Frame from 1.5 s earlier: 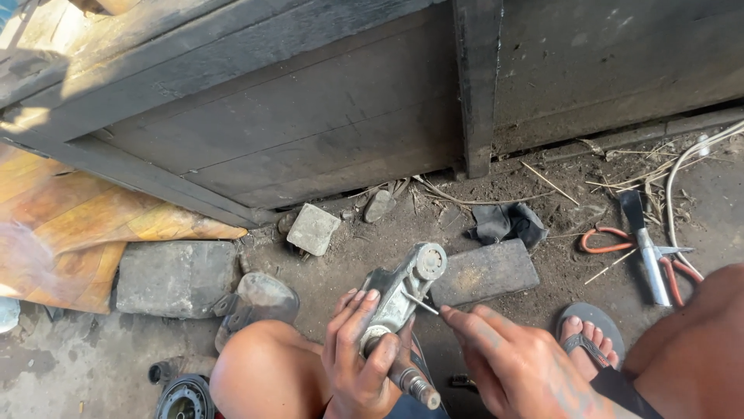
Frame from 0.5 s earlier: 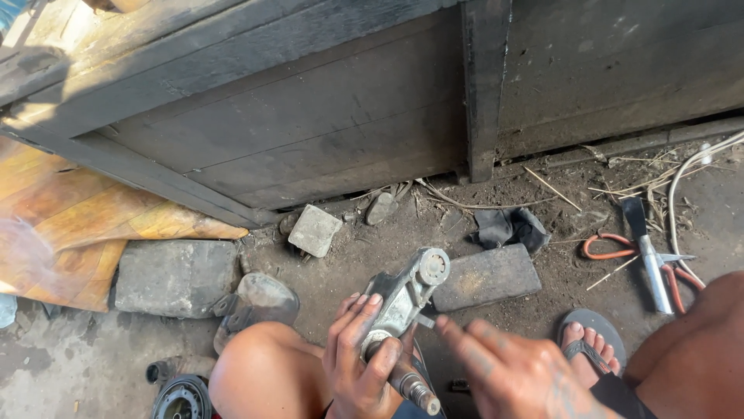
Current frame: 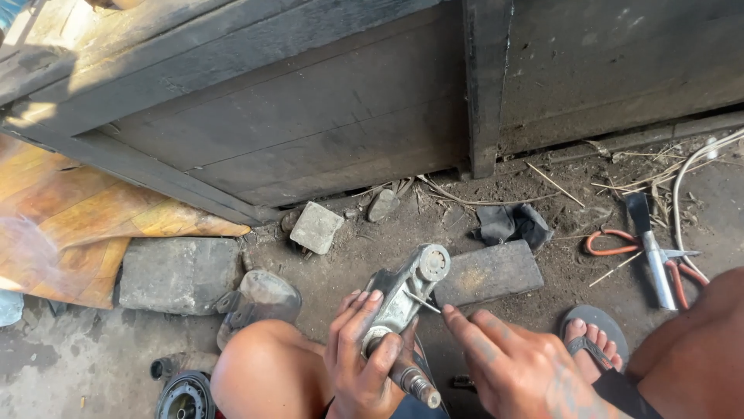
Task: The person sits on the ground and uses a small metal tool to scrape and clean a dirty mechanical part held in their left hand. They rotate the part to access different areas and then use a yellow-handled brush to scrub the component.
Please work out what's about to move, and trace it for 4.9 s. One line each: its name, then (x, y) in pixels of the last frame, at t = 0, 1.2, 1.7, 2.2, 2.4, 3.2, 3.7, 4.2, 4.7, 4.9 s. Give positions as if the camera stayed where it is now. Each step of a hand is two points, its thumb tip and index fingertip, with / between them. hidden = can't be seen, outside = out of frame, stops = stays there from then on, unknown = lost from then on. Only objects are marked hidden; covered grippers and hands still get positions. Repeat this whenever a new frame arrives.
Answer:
metal suspension arm with axle: (399, 310) (374, 301) (382, 300) (392, 298) (396, 298) (402, 308) (408, 313) (411, 313) (412, 326) (406, 327)
small black-handled screwdriver: (437, 311) (406, 326) (427, 308) (413, 330) (416, 331) (424, 336) (433, 325) (434, 333) (441, 329) (437, 335)
left hand: (419, 323)/(396, 336) (365, 326)/(345, 301) unknown
right hand: (471, 350)/(451, 312) (437, 352)/(424, 326) (454, 344)/(438, 317) (450, 356)/(430, 340) (464, 366)/(446, 328) (477, 369)/(441, 330) (485, 356)/(450, 318) (478, 367)/(449, 327) (481, 371)/(447, 333) (481, 375)/(449, 339)

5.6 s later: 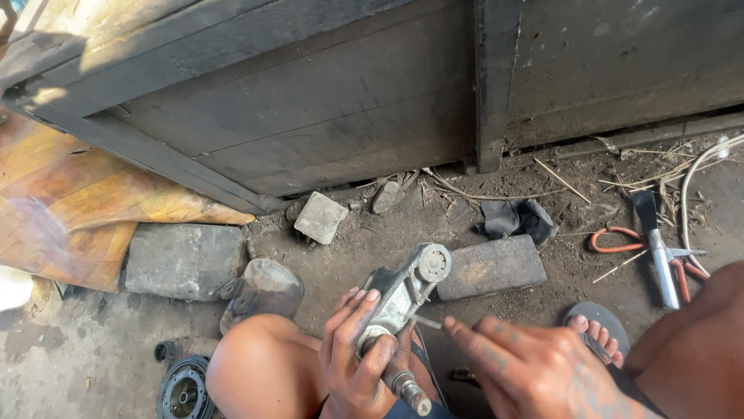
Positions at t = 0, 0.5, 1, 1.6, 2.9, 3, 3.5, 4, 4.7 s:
metal suspension arm with axle: (396, 307) (399, 309) (406, 311) (419, 305) (438, 304) (439, 305) (451, 279) (438, 247) (377, 243)
small black-handled screwdriver: (438, 326) (442, 323) (450, 318) (453, 292) (450, 256) (445, 262) (480, 229) (472, 224) (460, 229)
left hand: (411, 330)/(388, 339) (414, 332)/(392, 340) (417, 333)/(409, 333) (405, 335)/(419, 319) (445, 328)/(433, 294) (441, 325)/(436, 295) (450, 329)/(402, 254) (375, 251)/(411, 231) (354, 228)/(369, 227)
right hand: (484, 353)/(451, 318) (481, 357)/(453, 323) (488, 350)/(464, 314) (494, 321)/(466, 292) (456, 264)/(452, 275) (455, 258)/(461, 286) (509, 223)/(471, 239) (494, 229)/(470, 246) (471, 240)/(457, 246)

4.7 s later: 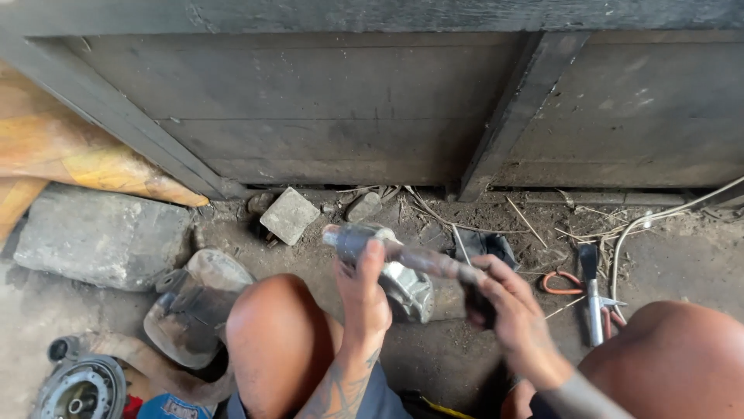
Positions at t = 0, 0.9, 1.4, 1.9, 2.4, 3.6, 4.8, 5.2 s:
metal suspension arm with axle: (395, 265) (397, 312) (400, 301) (402, 271) (394, 261) (392, 269) (401, 301) (399, 299)
small black-handled screwdriver: (467, 261) (453, 294) (444, 318) hidden hidden hidden (455, 298) (449, 311)
left hand: (377, 247)/(385, 245) (401, 320)/(374, 272) (397, 314)/(374, 258) (401, 272)/(375, 235) (393, 255)/(373, 227) (372, 244)/(368, 273) (356, 252)/(399, 259) (358, 247)/(397, 255)
right hand: (478, 274)/(460, 276) (466, 357)/(446, 324) (466, 331)/(446, 322) (473, 332)/(446, 298) (480, 308)/(471, 293) (471, 321)/(456, 293) (481, 325)/(465, 303) (472, 332)/(453, 311)

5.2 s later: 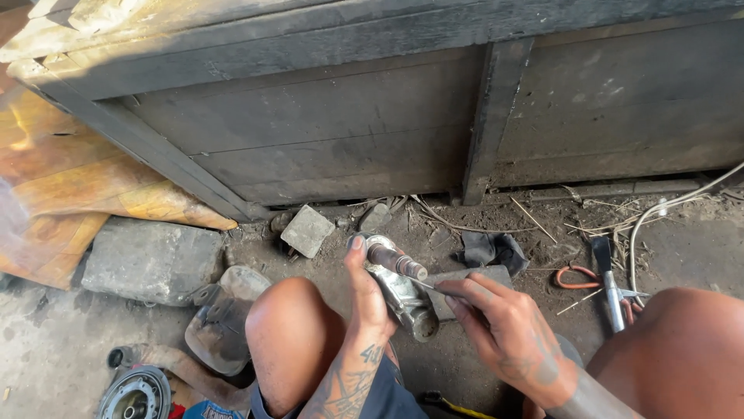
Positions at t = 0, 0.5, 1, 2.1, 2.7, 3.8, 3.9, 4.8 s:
metal suspension arm with axle: (395, 286) (416, 286) (420, 289) (414, 284) (424, 285) (398, 300) (388, 305) (335, 310)
small black-handled screwdriver: (432, 287) (458, 288) hidden hidden hidden (464, 282) (463, 272) (460, 292)
left hand: (355, 242)/(392, 248) (381, 239)/(417, 257) (388, 237)/(415, 259) (386, 234)/(413, 257) (398, 232)/(429, 256) (374, 258)/(398, 255) (362, 258)/(395, 267) (301, 276)/(348, 278)
right hand: (453, 304)/(436, 287) (467, 297)/(453, 279) (467, 296)/(461, 289) (459, 286)/(451, 278) (469, 288)/(459, 278) (468, 289)/(468, 287) (472, 282)/(471, 274) outside/(467, 406)

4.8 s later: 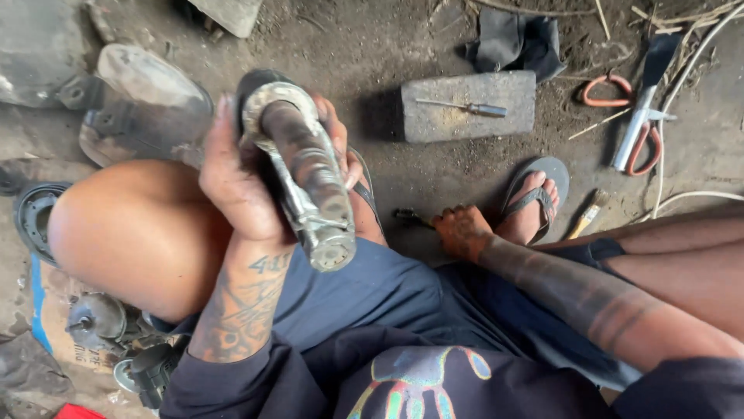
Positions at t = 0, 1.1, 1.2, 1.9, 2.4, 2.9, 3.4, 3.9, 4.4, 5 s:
metal suspension arm with axle: (298, 169) (378, 170) (384, 165) (395, 208) (424, 197) (518, 129) (464, 78) (413, 67) outside outside
yellow-handled brush: (439, 223) (498, 241) (494, 266) (506, 413) outside hidden hidden hidden hidden hidden
left hand: (220, 103)/(318, 109) (312, 68)/(383, 89) (308, 71)/(376, 75) (289, 106)/(412, 99) (323, 63)/(491, 104) unknown
right hand: (438, 238)/(439, 223) (543, 238)/(516, 191) (531, 261)/(501, 197) (541, 299)/(508, 231) (591, 349)/(538, 305) unknown

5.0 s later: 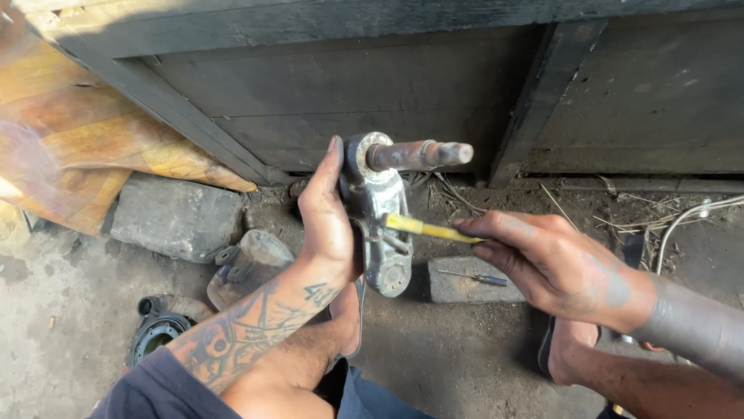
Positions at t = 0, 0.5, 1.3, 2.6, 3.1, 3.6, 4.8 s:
metal suspension arm with axle: (381, 211) (386, 208) (370, 183) (391, 175) (394, 180) (394, 183) (364, 208)
yellow-handled brush: (442, 232) (438, 208) (422, 205) hidden hidden (453, 196) (414, 221)
left hand: (336, 144)/(367, 139) (346, 149)/(390, 168) (316, 130)/(365, 138) (334, 146)/(346, 124) (350, 160)/(356, 132) (344, 139)/(374, 146) (321, 149)/(350, 151)
right hand: (483, 247)/(461, 220) (484, 234)/(460, 205) (451, 227)/(446, 218) unknown

